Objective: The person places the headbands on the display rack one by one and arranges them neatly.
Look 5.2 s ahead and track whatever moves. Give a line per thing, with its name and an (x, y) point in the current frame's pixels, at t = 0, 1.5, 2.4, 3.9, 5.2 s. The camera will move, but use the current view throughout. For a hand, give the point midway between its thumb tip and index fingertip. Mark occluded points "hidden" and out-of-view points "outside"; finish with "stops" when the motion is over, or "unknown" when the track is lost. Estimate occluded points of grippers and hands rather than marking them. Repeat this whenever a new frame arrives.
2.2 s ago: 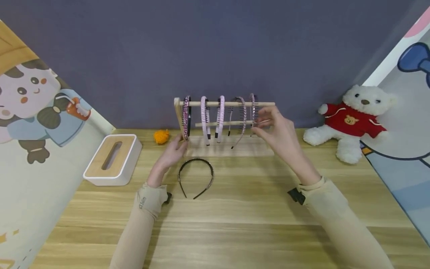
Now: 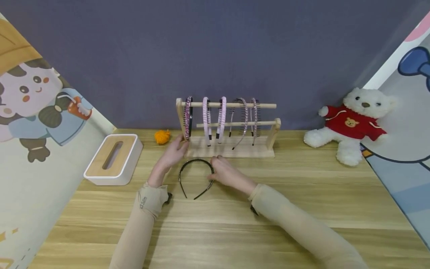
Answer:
black toothed headband: (197, 177) (209, 177) (229, 173) (287, 152) (292, 109)
right hand: (211, 174) (225, 169) (247, 166) (312, 149) (308, 115)

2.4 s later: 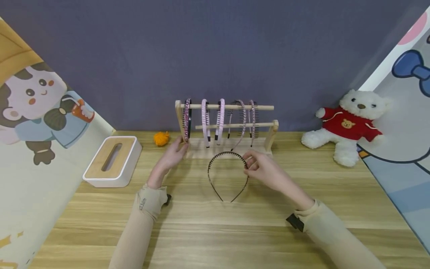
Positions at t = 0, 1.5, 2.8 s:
black toothed headband: (228, 174) (284, 152) (289, 110)
right hand: (246, 167) (309, 150) (304, 116)

